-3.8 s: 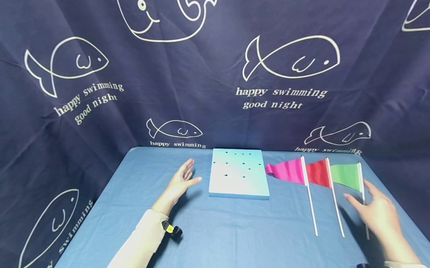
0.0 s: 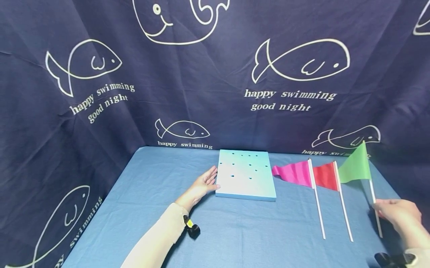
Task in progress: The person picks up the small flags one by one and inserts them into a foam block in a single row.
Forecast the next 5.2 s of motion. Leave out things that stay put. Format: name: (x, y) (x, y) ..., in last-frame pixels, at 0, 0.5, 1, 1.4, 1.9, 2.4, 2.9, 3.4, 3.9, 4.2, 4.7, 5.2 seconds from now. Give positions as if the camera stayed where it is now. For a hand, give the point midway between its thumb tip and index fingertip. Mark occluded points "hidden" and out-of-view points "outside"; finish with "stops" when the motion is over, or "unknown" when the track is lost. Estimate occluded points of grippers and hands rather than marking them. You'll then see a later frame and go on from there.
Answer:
green triangular flag: hidden hidden (347, 144) (333, 137) (315, 128) (299, 122) (282, 112) (276, 112) (268, 111) (262, 111) (252, 111) (245, 111)

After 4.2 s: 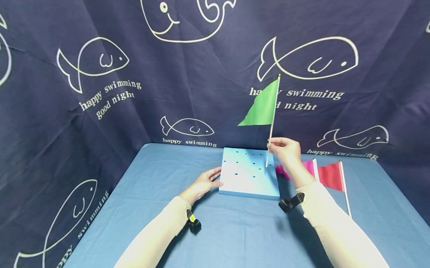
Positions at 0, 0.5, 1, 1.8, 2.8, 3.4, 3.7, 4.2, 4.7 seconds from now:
green triangular flag: (267, 109) (257, 110) (250, 110) (239, 114) (237, 120) stops
right hand: (273, 143) (264, 141) (254, 141) (245, 142) (243, 146) (243, 148) (244, 148) (248, 147) (260, 149)

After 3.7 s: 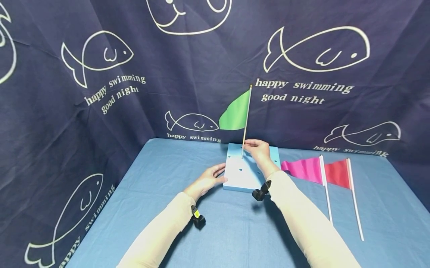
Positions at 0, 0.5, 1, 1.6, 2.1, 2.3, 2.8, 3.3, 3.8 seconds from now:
right hand: (248, 144) (253, 143) (265, 144) (282, 151) (296, 158) (301, 160) (312, 167) (327, 176) (347, 185)

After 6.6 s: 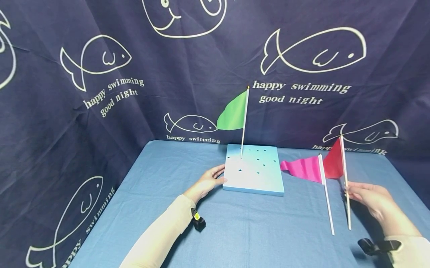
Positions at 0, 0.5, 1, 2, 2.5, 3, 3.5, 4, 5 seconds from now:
red triangular flag: (337, 163) (331, 156) (313, 143) (279, 116) (267, 112) (259, 111) (249, 111) (254, 112) (255, 114)
right hand: (351, 188) (340, 178) unknown

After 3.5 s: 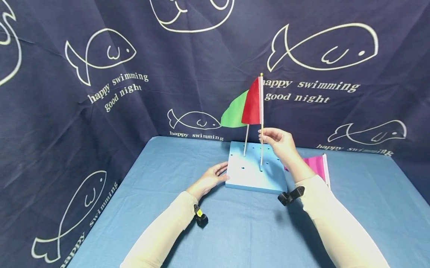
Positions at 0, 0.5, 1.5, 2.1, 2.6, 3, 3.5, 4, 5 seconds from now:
red triangular flag: (254, 109) (259, 110) (260, 112) stops
right hand: (265, 134) (268, 133) (268, 134) (269, 135) (269, 136) (272, 137) (283, 139) (294, 144) (321, 158)

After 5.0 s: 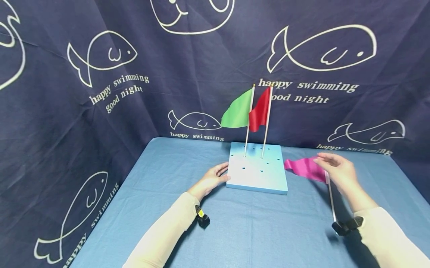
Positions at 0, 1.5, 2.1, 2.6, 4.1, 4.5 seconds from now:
right hand: (320, 158) (338, 186) (336, 192) (336, 194) unknown

